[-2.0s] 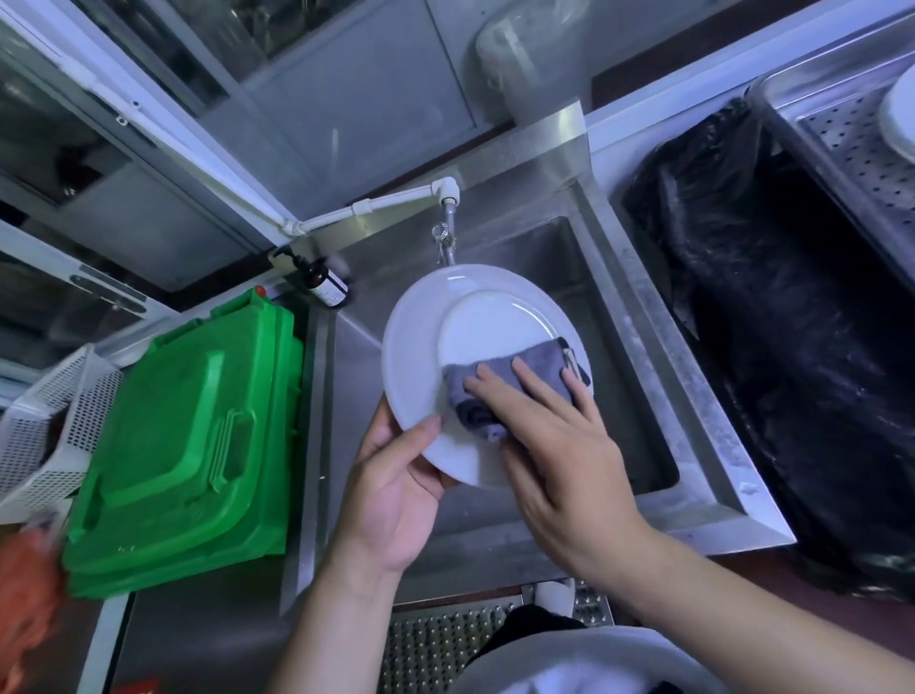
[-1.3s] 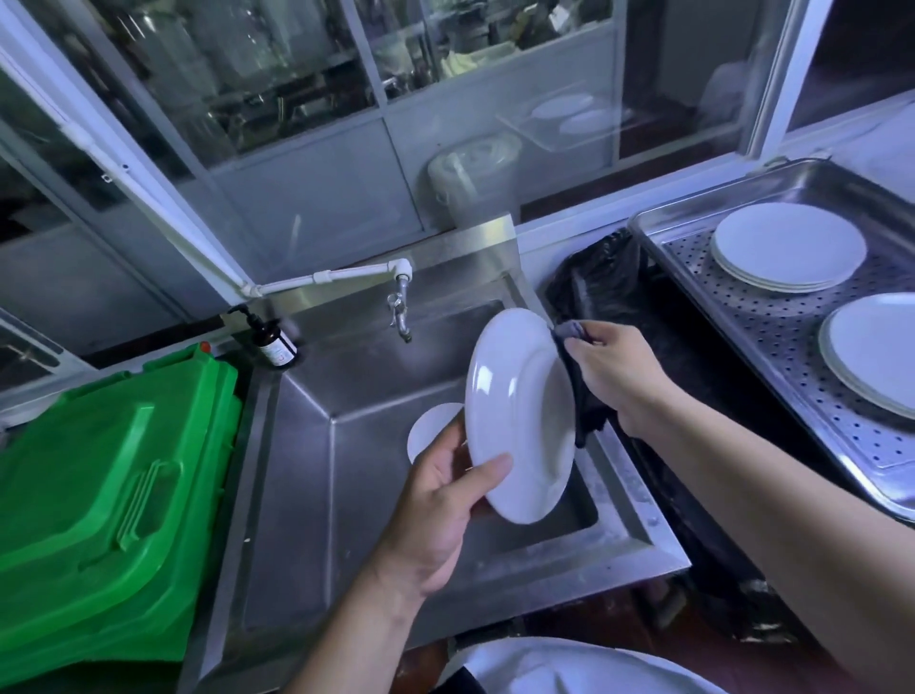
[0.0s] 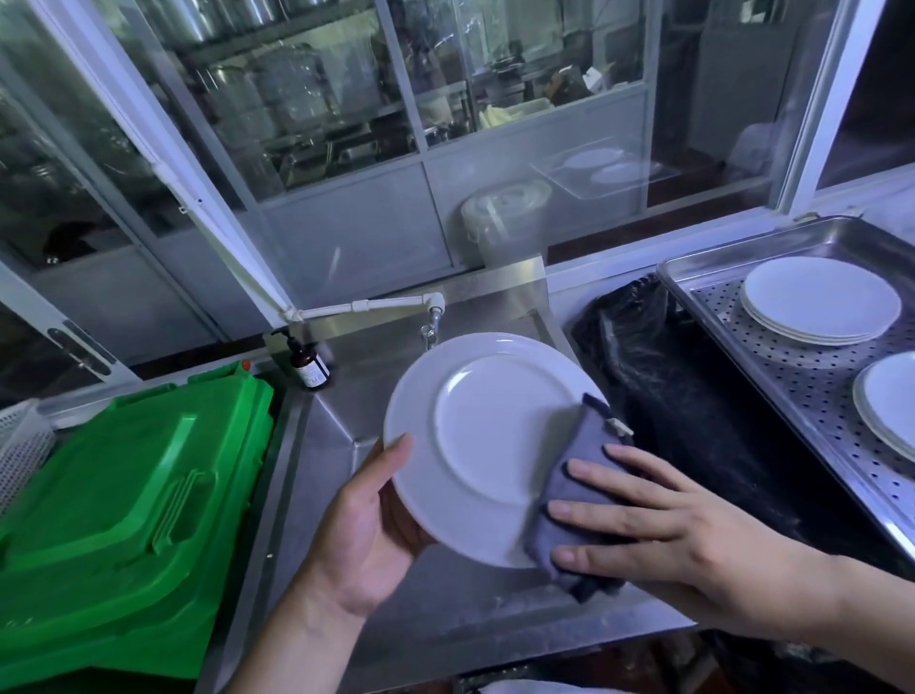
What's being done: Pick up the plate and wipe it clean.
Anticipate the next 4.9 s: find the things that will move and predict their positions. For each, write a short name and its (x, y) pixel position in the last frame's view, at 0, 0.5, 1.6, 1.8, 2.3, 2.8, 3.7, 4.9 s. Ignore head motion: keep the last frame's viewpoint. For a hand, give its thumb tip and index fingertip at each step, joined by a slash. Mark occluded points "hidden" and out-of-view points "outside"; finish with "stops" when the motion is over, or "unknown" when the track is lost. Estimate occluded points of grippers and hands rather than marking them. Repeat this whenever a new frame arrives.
white round plate: (497, 449) (455, 445) (455, 460) (468, 507) (474, 486) (432, 460) (443, 449) (364, 455)
dark grey cloth: (583, 498) (610, 439) (514, 461) (515, 495) (580, 514) (570, 509) (430, 447) (380, 396)
left hand: (414, 439)/(441, 414) (395, 447)/(408, 411) (405, 460)/(423, 455) (424, 501)/(438, 505) (407, 511)/(408, 472) (400, 504)/(416, 427) (390, 454)/(426, 442) (305, 454)/(340, 432)
right hand: (610, 550)/(557, 526) (617, 418)/(597, 388) (514, 505)/(493, 463) (524, 517)/(493, 487) (538, 488)/(537, 479) (561, 491)/(553, 477) (413, 477)/(388, 445) (357, 429)/(337, 413)

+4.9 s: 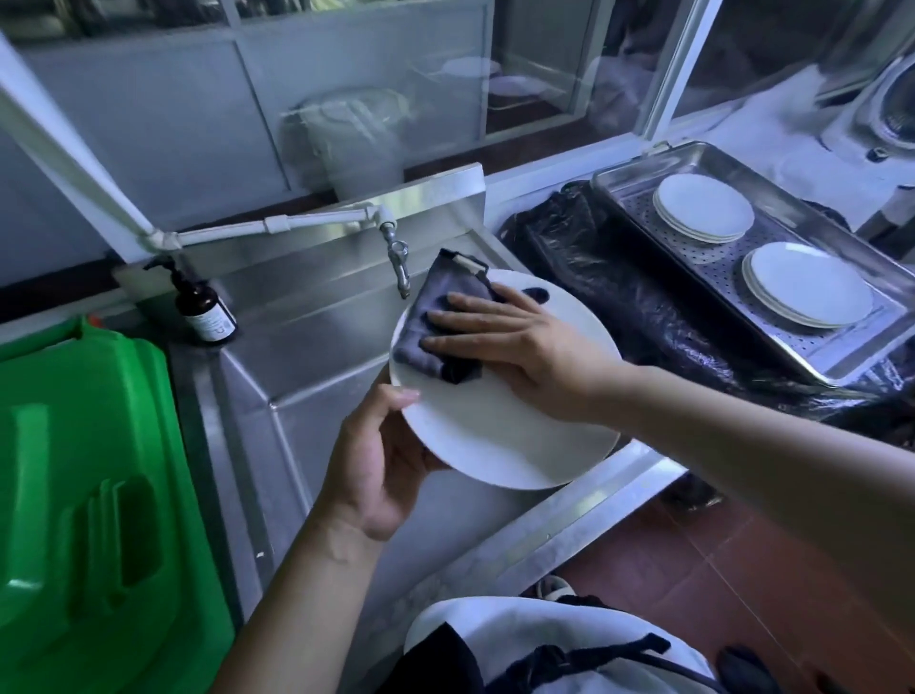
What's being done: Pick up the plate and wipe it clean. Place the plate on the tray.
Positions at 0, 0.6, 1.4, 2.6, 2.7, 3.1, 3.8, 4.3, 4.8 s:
white round plate: (508, 381) (488, 380) (548, 420) (839, 382) (842, 367) (805, 311) (775, 305) stops
dark grey cloth: (449, 318) (555, 442) (652, 460) hidden hidden hidden (648, 470) stops
left hand: (424, 397)/(448, 363) (452, 412)/(447, 356) (530, 455)/(531, 402) (864, 331)/(847, 334) (865, 319)/(857, 320) (822, 289)/(828, 279) (821, 281)/(813, 272) (841, 267)/(798, 284) (840, 268)/(800, 279)
right hand: (480, 353)/(437, 340) (584, 474)/(547, 443) (666, 493)/(630, 462) outside outside (899, 258)/(895, 264) (860, 258)/(849, 270) (854, 241)/(831, 229) (849, 254)/(826, 241)

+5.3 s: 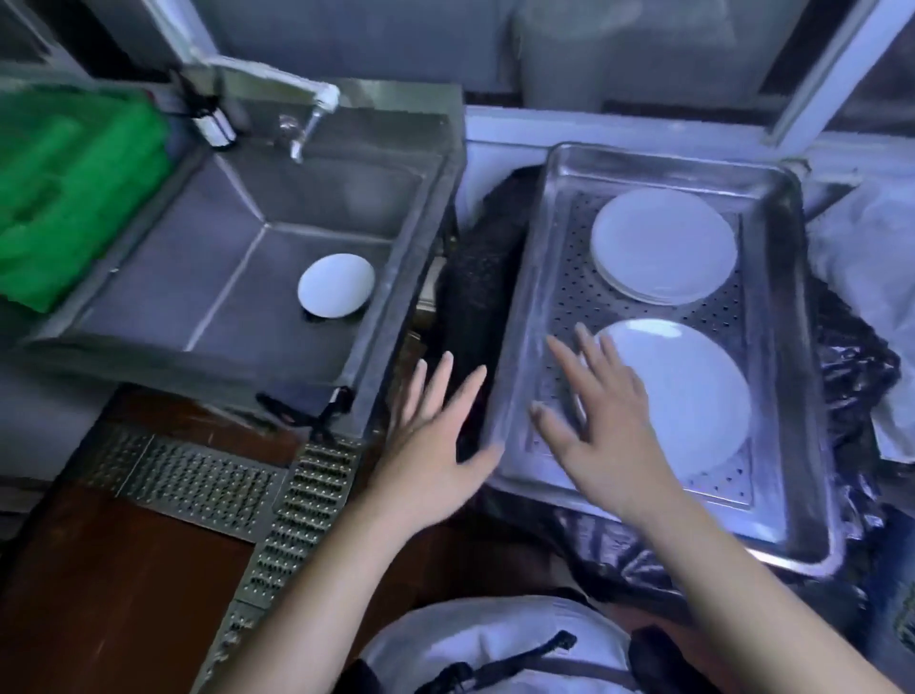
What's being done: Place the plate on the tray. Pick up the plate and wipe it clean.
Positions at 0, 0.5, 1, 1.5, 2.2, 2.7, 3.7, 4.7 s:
white round plate: (336, 285) (336, 285) (336, 285) (336, 285) (334, 282) (339, 274) (162, 64) (245, 202)
left hand: (483, 445)/(466, 365) (234, 528)/(188, 463) (155, 417)/(123, 378) (225, 333)/(223, 308) (307, 265)/(311, 274) (306, 265)/(304, 259) (74, 60)/(71, 28) (205, 223)/(179, 172)
right hand: (514, 417)/(528, 350) (252, 508)/(264, 437) (242, 344)/(265, 318) (289, 300)/(317, 290) (354, 278)/(366, 289) (365, 275)/(370, 284) (225, 69)/(254, 78) (272, 182)/(319, 181)

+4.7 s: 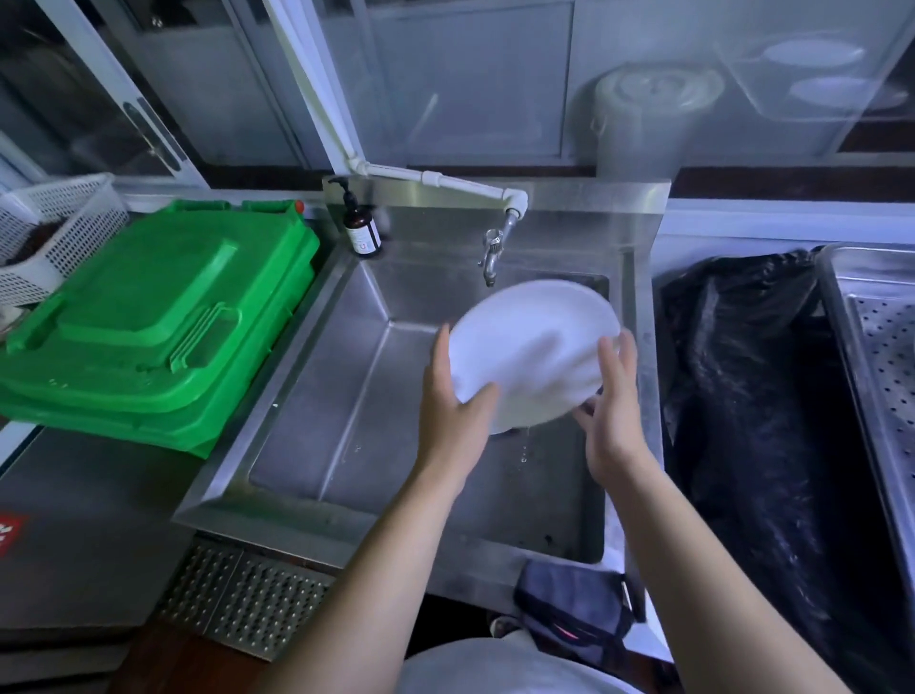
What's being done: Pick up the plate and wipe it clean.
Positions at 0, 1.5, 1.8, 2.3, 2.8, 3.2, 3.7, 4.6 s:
dark grey cloth: (575, 605) (575, 605) (575, 605) (571, 597) (565, 602) (571, 608) (581, 552) (577, 512)
white round plate: (532, 355) (476, 380) (451, 391) (429, 441) (440, 432) (433, 435) (440, 423) (440, 414)
left hand: (490, 387)/(449, 323) (405, 407)/(427, 378) (380, 423)/(413, 398) (381, 450)/(400, 442) (392, 440)/(409, 428) (386, 445)/(400, 432) (370, 438)/(398, 422) (367, 419)/(416, 367)
right hand: (600, 339)/(612, 322) (557, 359)/(538, 363) (517, 361)/(508, 363) (534, 644)/(551, 583) (570, 592)/(558, 567) (565, 605)/(567, 597) (563, 535)/(564, 531) (571, 498)/(569, 491)

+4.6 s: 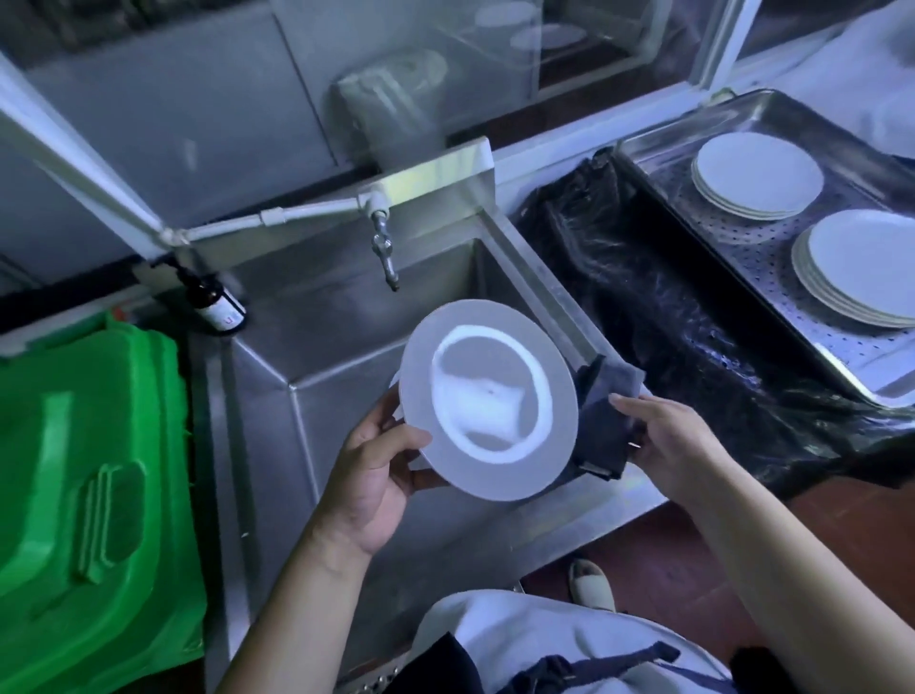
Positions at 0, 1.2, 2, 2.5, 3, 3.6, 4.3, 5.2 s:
dark grey cloth: (606, 415) (601, 311) (771, 419) (765, 185) (751, 206) (704, 389) (531, 352) (463, 331)
white round plate: (488, 399) (620, 284) (593, 323) (698, 303) (696, 284) (596, 316) (544, 373) (392, 329)
left hand: (432, 445)/(436, 375) (579, 369)/(573, 299) (560, 388)/(519, 300) (653, 378)/(611, 269) (651, 377)/(601, 253) (550, 402)/(510, 303) (483, 444)/(452, 349) (354, 415)/(331, 326)
right hand: (606, 403)/(598, 401) (573, 371)/(548, 317) (747, 419)/(684, 415) (681, 263)/(651, 154) (664, 298)/(618, 165) (667, 448)/(622, 397) (514, 392)/(454, 330) (469, 353)/(454, 286)

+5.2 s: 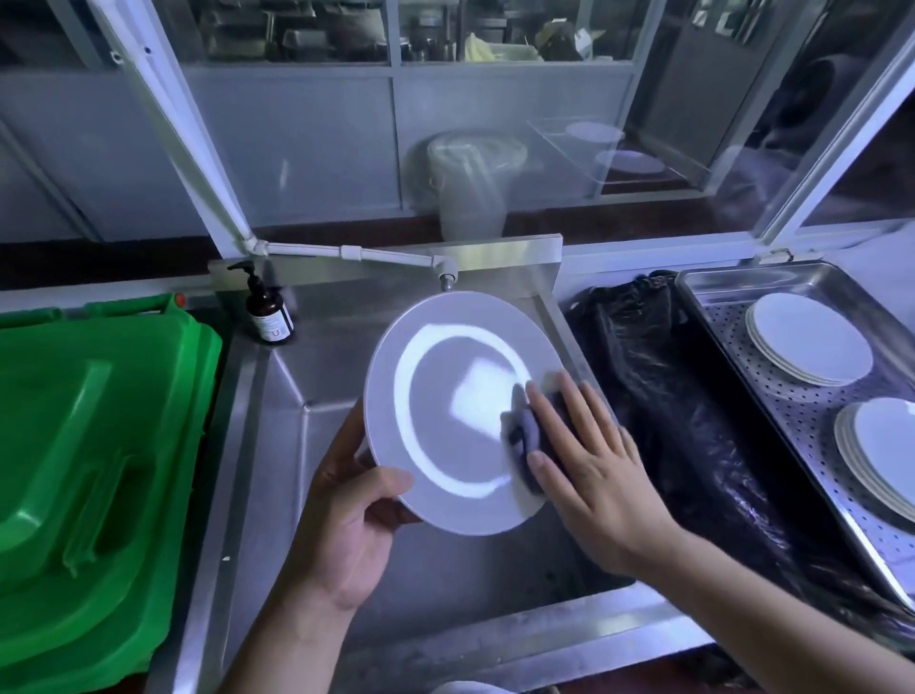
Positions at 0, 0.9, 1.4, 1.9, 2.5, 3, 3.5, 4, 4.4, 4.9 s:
dark grey cloth: (538, 434) (574, 400) (517, 540) (557, 442) (468, 539) (614, 501) (497, 563) (565, 486) (594, 492) (632, 492)
white round plate: (469, 412) (550, 454) (478, 439) (526, 507) (505, 466) (488, 489) (494, 530) (492, 485) (496, 497) (597, 520)
left hand: (413, 489)/(409, 391) (476, 497)/(491, 416) (424, 485)/(434, 406) (492, 548)/(514, 444) (456, 484)/(472, 432) (448, 497)/(456, 439) (448, 531)/(476, 524) (366, 450)/(375, 445) (427, 514)/(439, 447) (583, 555)/(567, 476)
right hand: (533, 454)/(533, 385) (575, 428)/(581, 380) (515, 536)/(498, 537) (553, 450)/(540, 445) (483, 581)/(460, 534) (619, 522)/(603, 486) (506, 592)/(496, 560) (537, 494)/(534, 490) (578, 491)/(545, 481) (628, 470)/(615, 471)

